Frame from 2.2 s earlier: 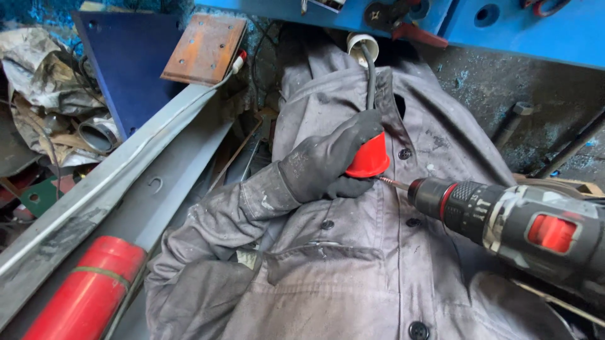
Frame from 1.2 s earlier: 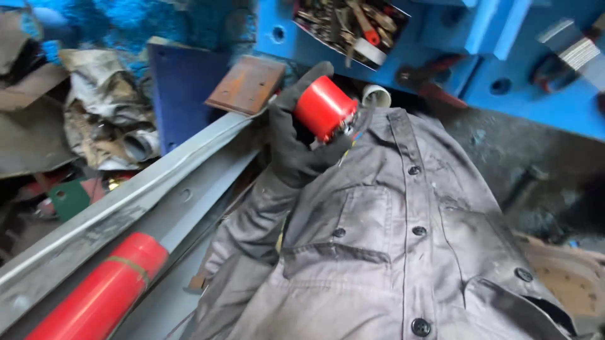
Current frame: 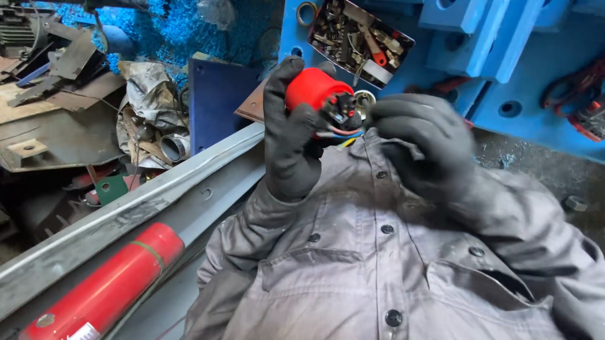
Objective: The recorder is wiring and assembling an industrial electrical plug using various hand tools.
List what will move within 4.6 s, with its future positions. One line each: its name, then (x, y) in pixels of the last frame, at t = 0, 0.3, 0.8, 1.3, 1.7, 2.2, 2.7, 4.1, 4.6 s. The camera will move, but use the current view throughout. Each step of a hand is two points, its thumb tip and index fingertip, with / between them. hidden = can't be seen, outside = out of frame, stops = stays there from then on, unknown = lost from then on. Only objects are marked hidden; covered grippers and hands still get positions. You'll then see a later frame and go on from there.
red industrial plug body: (320, 97) (299, 108) (234, 112) (219, 106) (218, 102) (183, 106) (207, 97) (198, 93) (194, 92)
grey cable with coloured wires: (350, 138) (326, 137) (266, 139) (266, 152) (259, 154) (242, 137) (233, 128) (246, 89) (257, 88)
white plug housing: (363, 101) (344, 110) (289, 106) (288, 125) (272, 117) (251, 97) (253, 93) (242, 76) (254, 71)
left hand: (314, 116)/(298, 71) (289, 115)/(282, 82) (222, 114)/(220, 85) (230, 120)/(201, 83) (215, 118)/(203, 74) (214, 161)/(160, 82) (227, 131)/(186, 65) (220, 129)/(175, 62) (217, 130)/(178, 55)
right hand: (387, 153)/(392, 133) (323, 156)/(334, 129) (270, 160)/(287, 112) (269, 166)/(274, 143) (273, 162)/(274, 146) (249, 146)/(245, 128) (235, 144)/(236, 116) (224, 137)/(233, 131) (230, 146)/(232, 129)

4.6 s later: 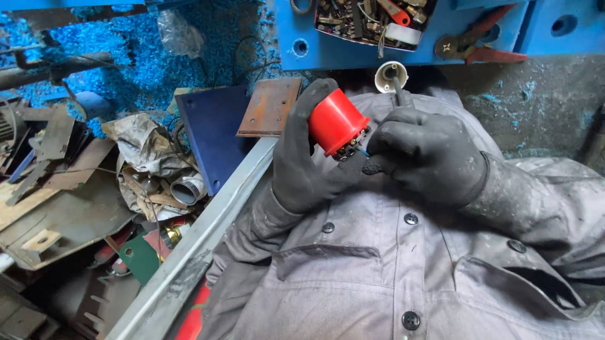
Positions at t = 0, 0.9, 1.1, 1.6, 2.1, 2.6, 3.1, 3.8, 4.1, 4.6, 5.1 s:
red industrial plug body: (338, 123) (338, 140) (345, 139) (387, 132) (449, 145) (464, 145) (486, 138) (477, 143) stops
grey cable with coloured wires: (399, 95) (415, 103) (415, 121) (472, 88) (516, 86) (534, 117) (560, 98) (535, 99) (535, 103) (537, 105) (540, 101)
white plug housing: (390, 77) (387, 73) (390, 70) (432, 70) (468, 65) (496, 64) (495, 60) (463, 63) (459, 66) (459, 68) (464, 64)
left hand: (366, 156)/(321, 88) (350, 157)/(334, 109) (349, 154)/(338, 110) (403, 154)/(377, 100) (457, 169)/(455, 112) (474, 168)/(471, 119) (502, 154)/(492, 102) (489, 164)/(487, 103) (490, 169)/(489, 107) stops
right hand: (377, 169)/(379, 149) (369, 183)/(374, 160) (411, 169)/(404, 153) (420, 176)/(420, 163) (487, 162)/(482, 148) outside outside outside outside outside outside

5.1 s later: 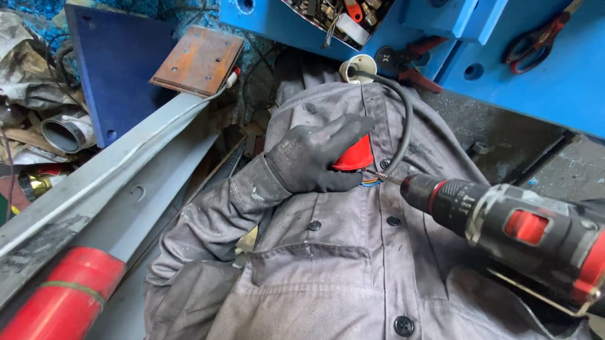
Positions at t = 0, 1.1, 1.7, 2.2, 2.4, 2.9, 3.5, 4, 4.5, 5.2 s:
red industrial plug body: (354, 155) (365, 159) (364, 152) (361, 153) (360, 154) (358, 156) (360, 160) (372, 147) (362, 97) (303, 104)
cordless drill: (515, 225) (531, 218) (546, 241) (536, 237) (534, 235) (499, 236) (476, 226) (528, 218) (601, 69) hidden
grey cable with coloured wires: (408, 125) (416, 126) (420, 124) (415, 125) (414, 127) (418, 126) (418, 128) (444, 139) (426, 127) (367, 130)
white plug housing: (358, 71) (365, 65) (366, 61) (361, 66) (360, 68) (369, 68) (378, 75) (405, 95) (455, 107) (387, 111)
left hand: (361, 183)/(371, 122) (373, 188)/(382, 124) (371, 181)/(379, 115) (369, 184)/(376, 114) (369, 184)/(376, 116) (364, 182)/(371, 123) (362, 185)/(374, 129) (373, 173)/(375, 113) (382, 134)/(354, 61) (318, 142)/(289, 77)
right hand: (473, 174)/(477, 155) (458, 196)/(457, 187) (443, 203)/(441, 198) (432, 193)/(432, 192) (423, 196)/(423, 196) (401, 195)/(404, 197) (386, 195)/(387, 194) (489, 173)/(495, 162) (547, 99)/outside unknown

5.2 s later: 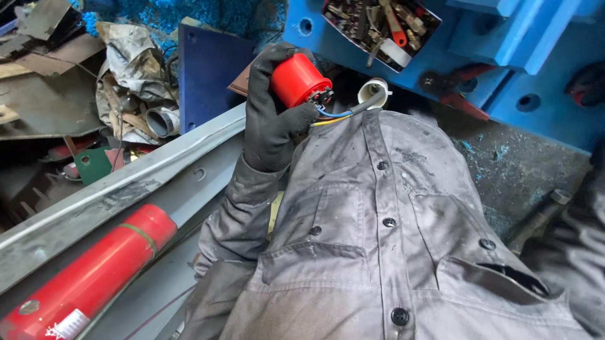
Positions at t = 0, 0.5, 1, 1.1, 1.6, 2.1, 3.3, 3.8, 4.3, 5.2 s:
red industrial plug body: (301, 82) (255, 90) (236, 102) (232, 101) (225, 109) (220, 115) (247, 109) (247, 111) (243, 101) (252, 134)
grey cable with coloured wires: (354, 110) (291, 126) (259, 128) (265, 118) (245, 141) (249, 148) (281, 103) (288, 103) (302, 95) (316, 116)
white plug housing: (372, 93) (324, 86) (289, 96) (280, 92) (266, 97) (267, 95) (275, 87) (282, 85) (294, 81) (312, 85)
left hand: (311, 115)/(290, 60) (276, 121)/(242, 68) (214, 100)/(225, 59) (211, 102)/(222, 64) (193, 105)/(213, 74) (199, 118)/(209, 83) (219, 101)/(241, 79) (217, 105)/(237, 79) (259, 154)/(229, 74) (269, 154)/(245, 106)

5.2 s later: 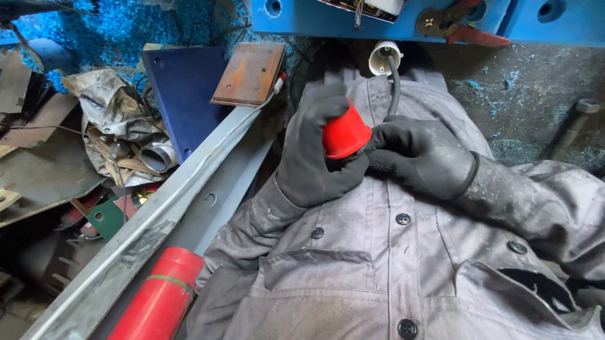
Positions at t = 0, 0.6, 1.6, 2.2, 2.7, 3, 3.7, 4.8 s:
red industrial plug body: (346, 133) (358, 130) (412, 137) (404, 148) (404, 156) (406, 155) (402, 142) (341, 65)
cordless drill: hidden outside outside outside (550, 266) (550, 260) outside hidden
grey cable with coloured wires: (395, 93) (391, 108) (430, 77) (411, 78) (417, 84) (420, 82) (429, 81) (389, 79)
white plug housing: (385, 59) (400, 46) (409, 47) (385, 45) (391, 51) (393, 44) (408, 37) (421, 26)
left hand: (363, 151)/(341, 103) (368, 144)/(358, 100) (413, 150)/(427, 98) (407, 179)/(421, 105) (398, 179)/(420, 115) (397, 178)/(422, 116) (402, 150)/(416, 99) (369, 75)/(320, 29)
right hand: (372, 161)/(364, 147) outside (545, 82)/(543, 77) (461, 194)/(464, 197) (440, 206)/(439, 203) (436, 206)/(435, 200) (441, 187)/(442, 172) unknown

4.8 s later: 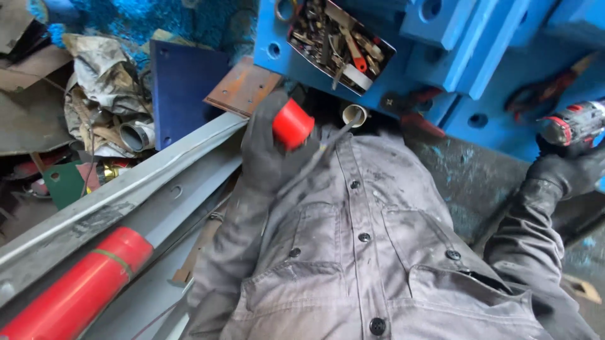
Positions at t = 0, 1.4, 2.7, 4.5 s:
red industrial plug body: (293, 125) outside outside (87, 36)
grey cable with coloured wires: (326, 144) (255, 44) (254, 48) (97, 24)
white plug housing: (354, 115) (251, 59) (234, 70) (95, 8)
left hand: (315, 136)/(281, 96) (256, 10)/outside outside (65, 28)/(89, 9)

